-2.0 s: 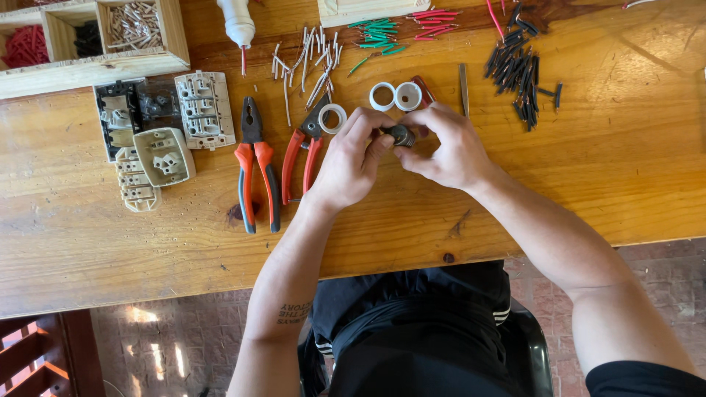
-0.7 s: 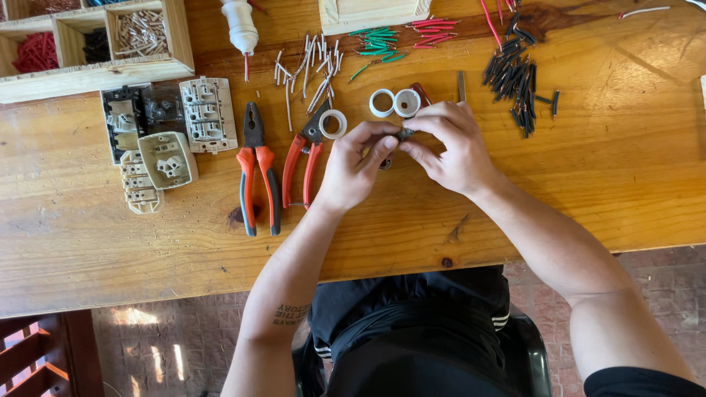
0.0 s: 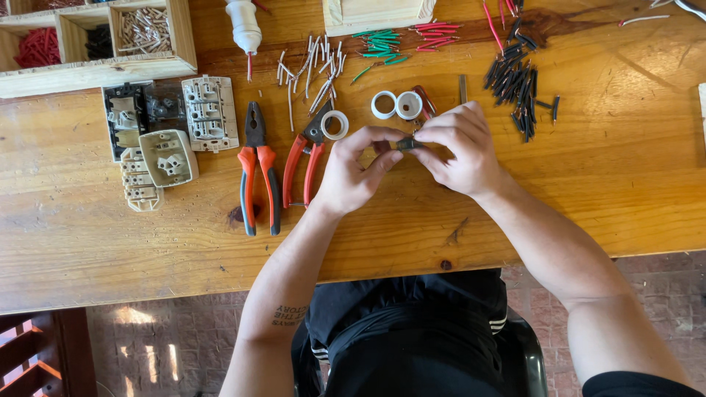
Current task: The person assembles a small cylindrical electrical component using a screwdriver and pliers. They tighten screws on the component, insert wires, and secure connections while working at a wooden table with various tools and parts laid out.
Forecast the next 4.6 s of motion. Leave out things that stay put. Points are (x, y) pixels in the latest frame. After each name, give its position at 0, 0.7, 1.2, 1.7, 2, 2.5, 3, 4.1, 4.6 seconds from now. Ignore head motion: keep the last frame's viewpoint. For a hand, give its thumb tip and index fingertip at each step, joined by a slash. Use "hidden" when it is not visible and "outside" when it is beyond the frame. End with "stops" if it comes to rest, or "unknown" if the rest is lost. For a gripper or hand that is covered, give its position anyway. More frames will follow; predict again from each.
threaded metal lamp socket shell: (388, 166) (388, 166) (388, 166) (385, 160) (391, 154) (398, 147) stops
dark lamp socket terminal insert: (406, 143) (407, 148) (408, 148) (408, 144) (410, 144) (414, 128) (414, 129) (408, 134) (403, 133)
left hand: (400, 153)/(403, 134) (392, 150)/(401, 145) (389, 150)/(397, 140) (382, 175)/(384, 150) (392, 174)/(387, 140) (401, 164)/(389, 141) (406, 160)/(397, 135) (414, 163)/(398, 127) (410, 161)/(398, 122)

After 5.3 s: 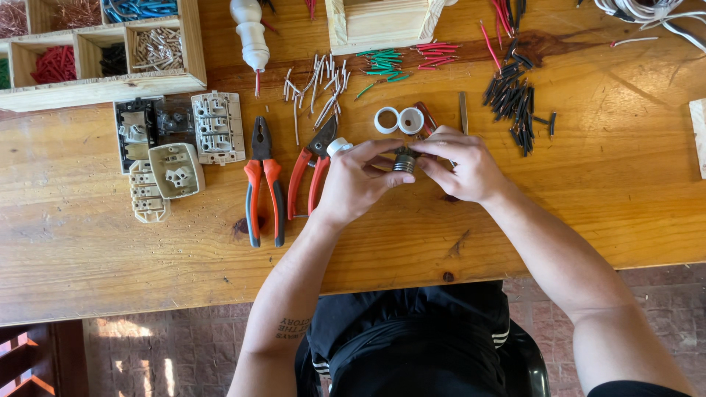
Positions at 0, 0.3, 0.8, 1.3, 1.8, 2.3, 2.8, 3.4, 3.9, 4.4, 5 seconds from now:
threaded metal lamp socket shell: (404, 164) (405, 166) (403, 166) (403, 163) (402, 159) (385, 162) (379, 161) (389, 156) (391, 158) (391, 155) (394, 153)
dark lamp socket terminal insert: (406, 152) (407, 155) (402, 157) (402, 156) (402, 151) (387, 156) (381, 156) (388, 152) (391, 153) stops
metal tweezers: (463, 112) (463, 112) (463, 112) (463, 112) (463, 112) (463, 112) (463, 112) (463, 112) (467, 109) (439, 149) (432, 147)
left hand: (412, 182)/(402, 142) (411, 183)/(400, 147) (409, 181)/(392, 148) (399, 167)/(398, 145) (400, 170)/(396, 145) (382, 165)/(385, 149) (374, 163)/(374, 143) (396, 168)/(380, 146) (397, 172)/(383, 149) (397, 166)/(382, 145) (399, 164)/(383, 140)
right hand: (416, 157)/(405, 143) (420, 160)/(406, 149) (409, 180)/(401, 149) (411, 170)/(401, 148) (413, 165)/(409, 145) (453, 129)/(444, 124) (440, 139)/(448, 128) (463, 123)/(468, 112) (469, 113)/(468, 104) (431, 151)/(431, 149) (425, 152)/(420, 149)

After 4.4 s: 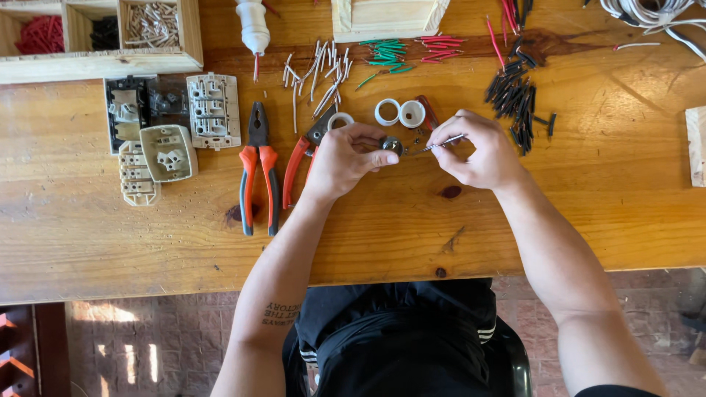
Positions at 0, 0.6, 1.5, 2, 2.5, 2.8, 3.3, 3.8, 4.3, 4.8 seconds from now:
threaded metal lamp socket shell: (392, 148) (395, 146) (401, 152) (402, 152) (400, 150) (396, 149) (384, 153) (388, 146) (403, 170) (407, 170)
dark lamp socket terminal insert: (392, 143) (394, 141) (399, 148) (400, 148) (398, 147) (394, 144) (385, 149) (388, 142) (403, 166) (407, 168)
metal tweezers: (443, 143) (435, 141) (432, 162) (432, 165) (441, 159) (465, 136) (458, 137) (455, 145) (438, 157) (442, 158)
left hand: (398, 159)/(383, 137) (400, 157)/(384, 132) (408, 169)/(390, 140) (407, 169)/(389, 142) (406, 165)/(389, 142) (403, 160)/(386, 139) (388, 156)/(379, 141) (396, 150)/(376, 146) (407, 184)/(390, 161) (402, 164)/(398, 166)
right hand: (433, 146)/(433, 143) (426, 146)/(422, 143) (424, 155)/(426, 162) (424, 152)/(422, 162) (431, 154)/(429, 161) (458, 139)/(459, 141) (450, 136)/(452, 139) (442, 144)/(441, 146) (407, 185)/(410, 148) (405, 178)/(409, 153)

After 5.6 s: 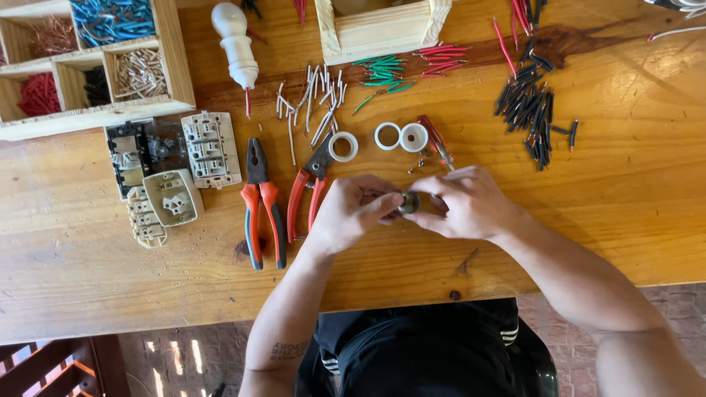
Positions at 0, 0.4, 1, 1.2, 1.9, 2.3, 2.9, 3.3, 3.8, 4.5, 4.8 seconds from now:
threaded metal lamp socket shell: (407, 203) (403, 204) (395, 207) (400, 206) (400, 205) (387, 201) (373, 285) (376, 276) (353, 232) (366, 234) (378, 231)
dark lamp socket terminal insert: (409, 201) (404, 202) (394, 203) (399, 203) (398, 201) (397, 195) (385, 292) (389, 285) (366, 234) (372, 243) (383, 240)
metal tweezers: (434, 202) (432, 202) (425, 207) (432, 204) (434, 206) (432, 204) (430, 202) (415, 203) (425, 208) hidden hidden
left hand: (401, 201)/(399, 196) (402, 204)/(400, 190) (395, 207)/(401, 194) (396, 205)/(404, 191) (400, 205)/(406, 190) (392, 204)/(396, 186) (379, 293)/(386, 279) (382, 285)/(389, 271) (362, 232)/(366, 221) (378, 231)/(386, 222) (383, 230)/(396, 219)
right hand: (410, 211)/(408, 188) (405, 212)/(408, 191) (396, 218)/(403, 196) (400, 216)/(406, 195) (399, 212)/(410, 199) (424, 207)/(421, 187) (425, 215)/(427, 211) (420, 202)/(424, 197) (406, 172)/(419, 173) (379, 255)/(371, 257) (388, 250)/(383, 252)

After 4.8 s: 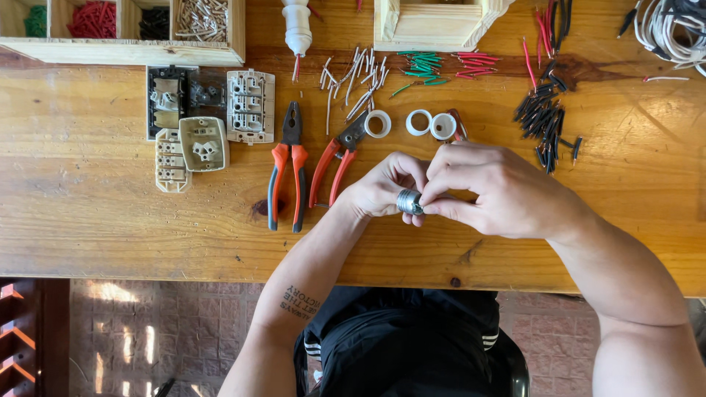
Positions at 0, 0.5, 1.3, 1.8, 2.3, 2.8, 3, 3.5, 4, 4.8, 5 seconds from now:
threaded metal lamp socket shell: (407, 202) (411, 206) (412, 206) (404, 202) (416, 186) (435, 175) (443, 200) (452, 208) (442, 210) (428, 205) (425, 215)
dark lamp socket terminal insert: (418, 204) (421, 211) (426, 209) (417, 205) (430, 184) (446, 166) (452, 187) (459, 208) (450, 211) (439, 204) (432, 217)
metal tweezers: hidden hidden hidden (443, 192) (489, 192) (487, 180) (501, 201) (506, 212) (496, 219) (486, 218) (484, 222)
left hand: (413, 201)/(425, 193) (420, 207)/(440, 198) (423, 205)/(432, 200) (416, 201)/(421, 196) (423, 187)/(430, 175) (441, 171)/(436, 158) (439, 193)/(447, 191) (447, 217)/(452, 222) (438, 215)/(438, 217) (449, 209)/(440, 216) (444, 224)/(428, 228)
right hand: (430, 205)/(427, 204) (427, 217)/(433, 211) (456, 204)/(459, 200) (450, 201)/(457, 197) (468, 189)/(473, 183) (450, 180)/(453, 162) (458, 192)/(457, 184) (460, 220)/(451, 200) (446, 225)/(441, 197) (437, 216)/(439, 189) (434, 225)/(432, 201)

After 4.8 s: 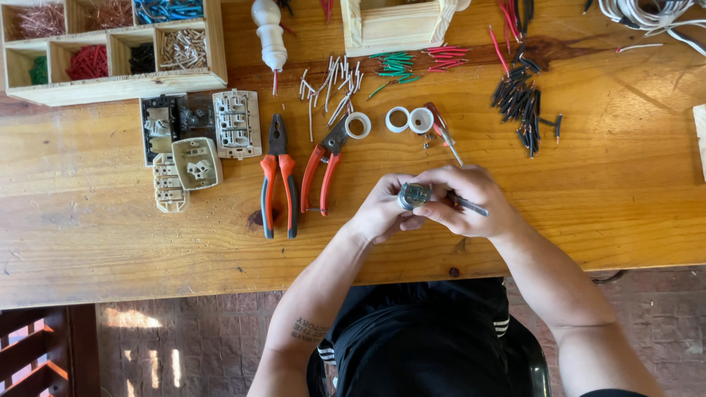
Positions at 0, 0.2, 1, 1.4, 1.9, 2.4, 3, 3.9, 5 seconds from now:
threaded metal lamp socket shell: (408, 196) (406, 207) (400, 204) (407, 179) (390, 175) (399, 180) (399, 181) (378, 156) (392, 220)
dark lamp socket terminal insert: (418, 194) (413, 208) (405, 205) (415, 170) (400, 168) (409, 174) (410, 175) (380, 151) (405, 217)
metal tweezers: (466, 203) (462, 208) (459, 196) (454, 173) (464, 172) (469, 180) (461, 182) (418, 154) (407, 165)
left hand: (428, 198)/(423, 206) (425, 213)/(413, 220) (421, 203)/(412, 193) (410, 171)/(391, 158) (396, 174)/(394, 157) (409, 181)/(406, 167) (405, 179)/(409, 168) (371, 155)/(380, 140) (407, 215)/(400, 200)
right hand: (416, 206)/(415, 180) (414, 215)/(409, 192) (408, 213)/(402, 187) (417, 184)/(422, 183) (424, 173)/(419, 169) (421, 183)/(417, 179) (416, 178)/(413, 177) (430, 160)/(420, 154) (419, 232)/(420, 209)

